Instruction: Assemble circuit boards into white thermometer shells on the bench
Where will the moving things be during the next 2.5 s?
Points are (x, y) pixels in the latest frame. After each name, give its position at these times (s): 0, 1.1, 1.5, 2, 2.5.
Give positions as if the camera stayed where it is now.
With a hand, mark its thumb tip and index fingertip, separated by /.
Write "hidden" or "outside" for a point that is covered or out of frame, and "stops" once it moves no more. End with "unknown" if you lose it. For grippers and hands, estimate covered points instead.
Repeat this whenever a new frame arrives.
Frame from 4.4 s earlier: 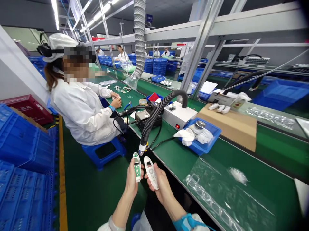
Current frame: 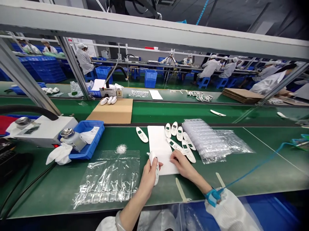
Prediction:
white thermometer body with green circuit board: (154, 167) (140, 186) (140, 185) (140, 188) (135, 187)
white thermometer front cover: (156, 171) (140, 189) (141, 190) (141, 193) (136, 193)
left hand: (156, 157)/(160, 161) (134, 170)/(147, 183) (134, 170)/(147, 183) (137, 173)/(148, 185) (132, 175)/(141, 182)
right hand: (172, 158)/(174, 161) (144, 171)/(145, 178) (145, 170)/(144, 178) (143, 173)/(144, 179) (136, 174)/(137, 170)

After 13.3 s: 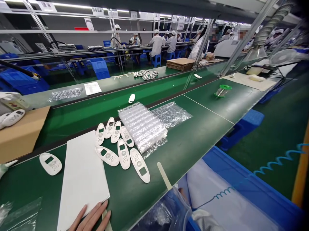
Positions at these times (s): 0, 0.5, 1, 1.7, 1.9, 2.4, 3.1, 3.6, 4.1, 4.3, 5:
white thermometer body with green circuit board: hidden hidden (228, 208) outside outside outside outside outside hidden hidden hidden
white thermometer front cover: (132, 98) (132, 98) (132, 98) (132, 98) (132, 98) (122, 107) (122, 124) (128, 169) (114, 181) stops

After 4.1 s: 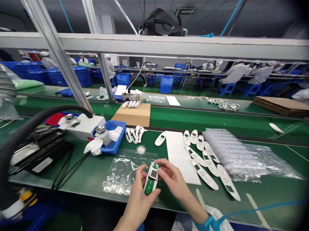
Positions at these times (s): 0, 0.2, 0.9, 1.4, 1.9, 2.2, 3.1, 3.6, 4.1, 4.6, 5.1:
white thermometer front cover: (160, 139) (160, 139) (160, 139) (160, 139) (111, 205) (100, 210) (100, 215) (104, 216) (103, 216) (97, 219) outside
white thermometer body with green circuit board: (152, 178) (137, 189) (125, 196) (112, 201) (91, 214) (77, 219) (73, 227) (78, 225) (77, 224) outside outside
left hand: (158, 190)/(148, 168) (148, 194)/(144, 183) (136, 193)/(136, 190) (122, 194)/(124, 190) (106, 204)/(108, 203) (96, 208)/(97, 214) (95, 213)/(95, 219) (100, 213)/(99, 218) (99, 213)/(98, 218) (92, 218)/(92, 223) outside
right hand: (157, 169)/(154, 164) (145, 180)/(142, 179) (141, 162)/(142, 167) (157, 143)/(157, 142) outside (114, 175)/(111, 179) (102, 189)/(104, 196) (105, 195)/(104, 202) (104, 194)/(103, 202) (92, 206)/(100, 198) (21, 223)/outside

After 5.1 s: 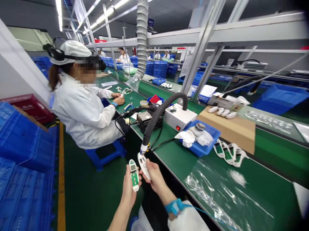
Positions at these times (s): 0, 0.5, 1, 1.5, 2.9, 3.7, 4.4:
white thermometer front cover: (144, 166) (142, 164) (154, 175) (176, 205) (183, 207) (175, 196) (183, 209)
white thermometer body with green circuit board: (134, 175) (134, 167) (140, 165) (150, 191) (169, 196) (161, 182) (168, 194)
white wiping cloth: (186, 137) (186, 137) (186, 137) (186, 137) (186, 137) (169, 164) (203, 173)
left hand: (130, 164)/(139, 169) (132, 156)/(140, 164) (137, 155)/(144, 163) (149, 178)/(156, 180) (188, 203)/(180, 202) (176, 185)/(171, 187) (184, 199)/(180, 203)
right hand: (146, 158)/(142, 166) (145, 155)/(142, 163) (159, 165)/(151, 172) (182, 197)/(170, 197) (191, 205)/(178, 208) (182, 167)/(180, 173) (216, 175)/(215, 172)

